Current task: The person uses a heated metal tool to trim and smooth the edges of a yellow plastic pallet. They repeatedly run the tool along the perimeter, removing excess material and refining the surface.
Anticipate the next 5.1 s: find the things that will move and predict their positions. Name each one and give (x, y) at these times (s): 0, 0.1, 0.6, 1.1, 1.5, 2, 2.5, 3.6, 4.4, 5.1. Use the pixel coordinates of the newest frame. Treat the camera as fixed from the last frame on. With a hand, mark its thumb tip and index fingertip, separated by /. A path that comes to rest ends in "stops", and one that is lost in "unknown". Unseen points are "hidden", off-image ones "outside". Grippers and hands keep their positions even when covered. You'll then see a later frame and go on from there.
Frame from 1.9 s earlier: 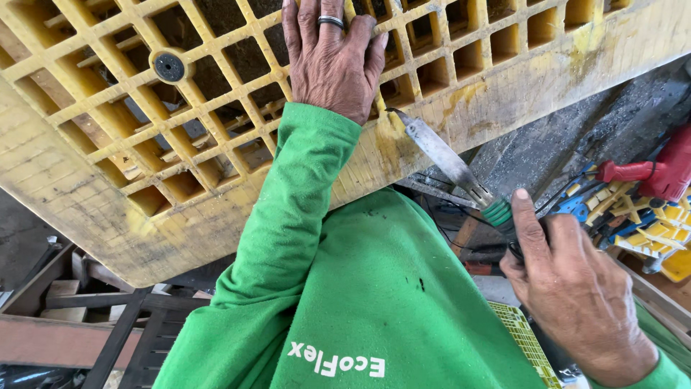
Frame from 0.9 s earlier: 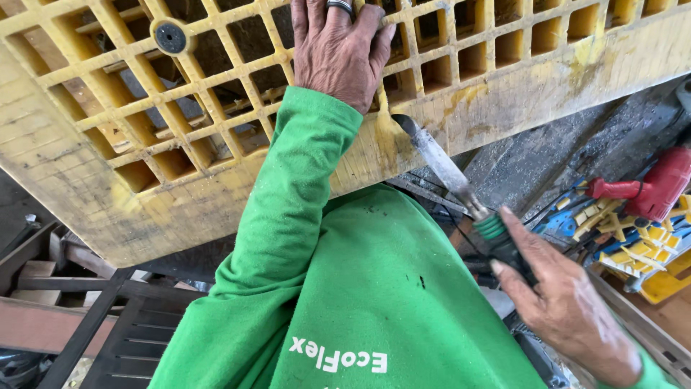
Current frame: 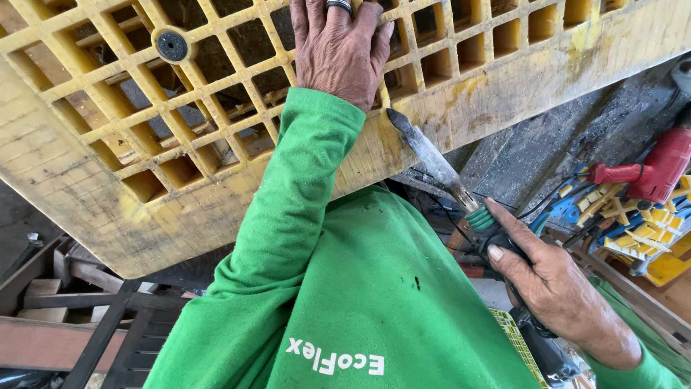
left hand: (387, 25)/(372, 4) (387, 23)/outside (384, 23)/outside (381, 22)/outside (379, 25)/outside (378, 21)/outside stops
right hand: (494, 253)/(492, 205) (486, 250)/(488, 201) (486, 247)/(490, 190) (496, 253)/(493, 203) (491, 247)/(490, 195) (485, 242)/(486, 188) (482, 250)/(484, 201) (480, 254)/(482, 202) (485, 253)/(483, 197) (478, 250)/(482, 199)

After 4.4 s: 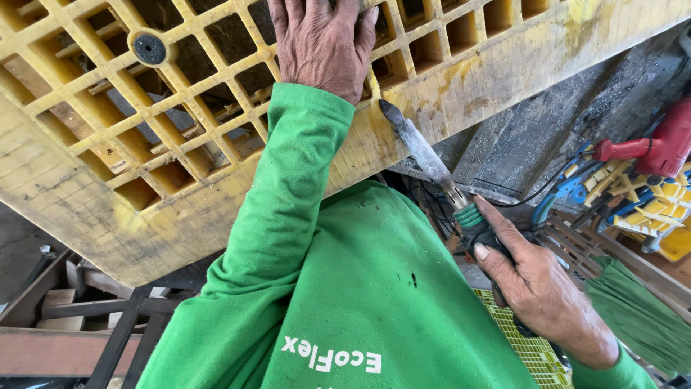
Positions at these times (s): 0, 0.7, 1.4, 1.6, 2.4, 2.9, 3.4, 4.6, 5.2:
heated metal trimming tool with green and black handle: (453, 193) (450, 187) (468, 187) (460, 197) (447, 194) (475, 170) (486, 121) (562, 154) (588, 158)
left hand: (372, 12)/outside (371, 14)/outside (373, 13)/outside (372, 13)/outside (375, 16)/outside (381, 18)/outside (379, 13)/(367, 7) (514, 76)/(506, 30) (508, 77)/(500, 54)
right hand: (481, 251)/(479, 194) (474, 247)/(479, 196) (486, 251)/(494, 203) (482, 257)/(488, 208) (471, 252)/(470, 204) (523, 245)/(508, 181) (595, 171)/(528, 128) (526, 222)/(522, 206) (538, 220)/(548, 180)

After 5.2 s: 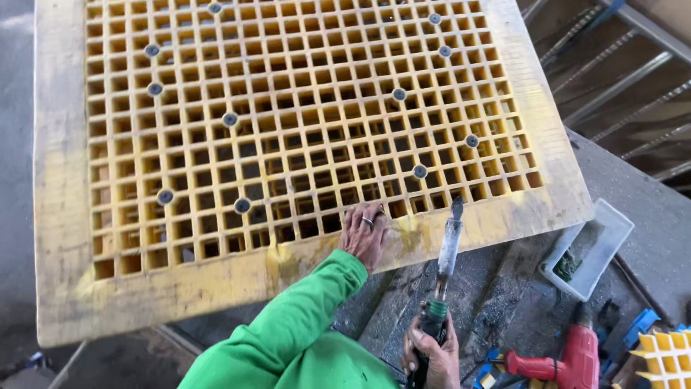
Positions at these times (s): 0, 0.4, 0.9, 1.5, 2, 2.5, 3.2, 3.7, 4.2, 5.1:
heated metal trimming tool with green and black handle: (442, 284) (443, 294) (429, 304) (421, 301) (431, 299) (429, 285) (386, 298) (385, 289) (386, 286) (379, 292)
left hand: (390, 233)/(381, 219) (388, 222)/(372, 217) (393, 211)/(375, 210) (397, 192)/(384, 197) (375, 213)/(357, 220) (368, 223)/(351, 221) (373, 217)/(370, 209) (392, 190)/(394, 185) (391, 190)/(402, 176) (399, 186)/(408, 170)
right hand: (417, 335)/(425, 304) (419, 341)/(424, 311) (407, 346)/(413, 318) (392, 343)/(398, 332) (414, 335)/(404, 313) (410, 320)/(424, 303) (389, 322)/(398, 314) (385, 313)/(396, 301) (383, 305)/(399, 295) (377, 313)/(389, 304)

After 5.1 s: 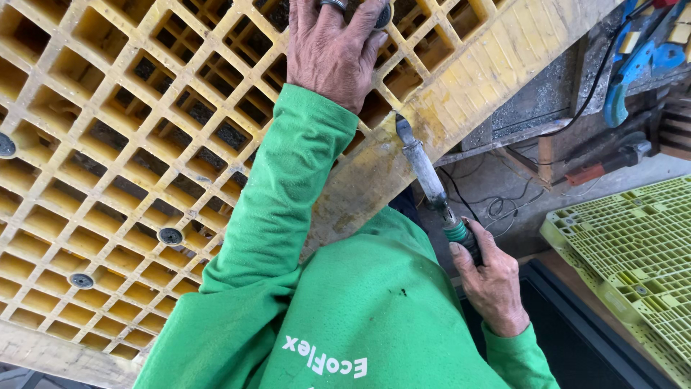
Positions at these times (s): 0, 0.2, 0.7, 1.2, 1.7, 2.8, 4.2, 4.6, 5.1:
heated metal trimming tool with green and black handle: (445, 211) (446, 213) (448, 207) (454, 205) (447, 210) (440, 214) (463, 197) (465, 199) (458, 209)
left hand: (386, 33)/outside (387, 34)/outside (385, 48)/outside (361, 72)/(325, 19) (368, 69)/outside (373, 44)/outside (347, 120)/(330, 127) (350, 113)/(331, 121) (352, 115)/(334, 117)
right hand: (453, 246)/(466, 218) (453, 245)/(468, 216) (460, 237)/(473, 205) (477, 240)/(488, 201) (463, 244)/(474, 207) (451, 249)/(464, 222) (484, 230)/(490, 195) (484, 232)/(491, 203) (475, 243)/(483, 216)

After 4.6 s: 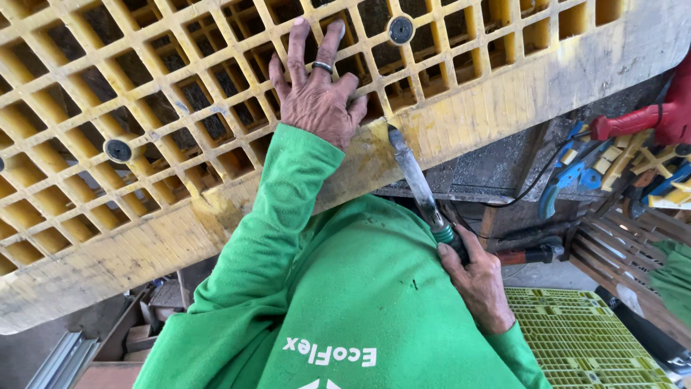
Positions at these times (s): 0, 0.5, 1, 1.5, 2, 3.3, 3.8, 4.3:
heated metal trimming tool with green and black handle: (433, 215) (425, 221) (407, 219) (394, 212) (396, 213) (415, 209) (429, 199) (432, 197)
left hand: (363, 99)/(344, 99) (363, 103)/(348, 98) (365, 94)/(357, 78) (356, 81)/(358, 58) (361, 80)/(358, 65) (351, 77)/(347, 63) (344, 83)/(339, 70) (343, 81)/(335, 74)
right hand: (442, 247)/(453, 226) (432, 253)/(444, 235) (409, 249)/(423, 232) (394, 242)/(410, 226) (395, 244)/(409, 227) (423, 241)/(436, 221) (443, 229)/(454, 205) (445, 228)/(455, 204)

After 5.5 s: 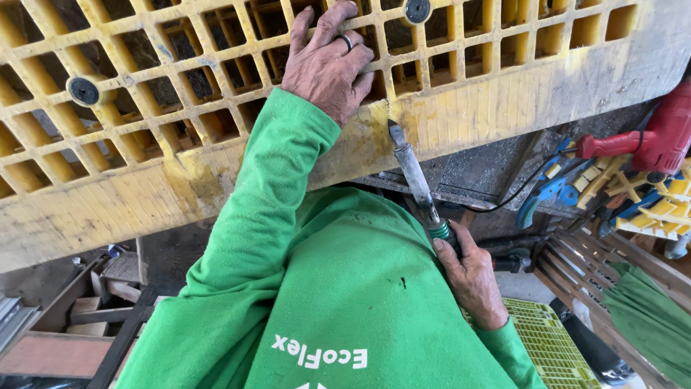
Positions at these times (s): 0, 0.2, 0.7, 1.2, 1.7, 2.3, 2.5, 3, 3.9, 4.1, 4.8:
heated metal trimming tool with green and black handle: (429, 211) (423, 208) (405, 203) (394, 204) (399, 202) (407, 215) (403, 228) (375, 212) (390, 205) (389, 201) (390, 189)
left hand: (369, 73)/(366, 56) (368, 69)/(363, 57) (374, 56)/(364, 45) (378, 55)/(371, 45) (368, 60)/(365, 46) (366, 62)/(361, 54) (366, 62)/(362, 49) (374, 58)/(369, 42) (375, 55)/(372, 39) stops
right hand: (437, 243)/(446, 224) (429, 240)/(440, 220) (404, 234)/(416, 218) (397, 234)/(411, 218) (403, 232)/(415, 216) (411, 248)/(420, 229) (401, 260)/(411, 242) (369, 242)/(380, 229) (385, 238)/(374, 242) (390, 245)/(384, 230) (386, 230)/(396, 202)

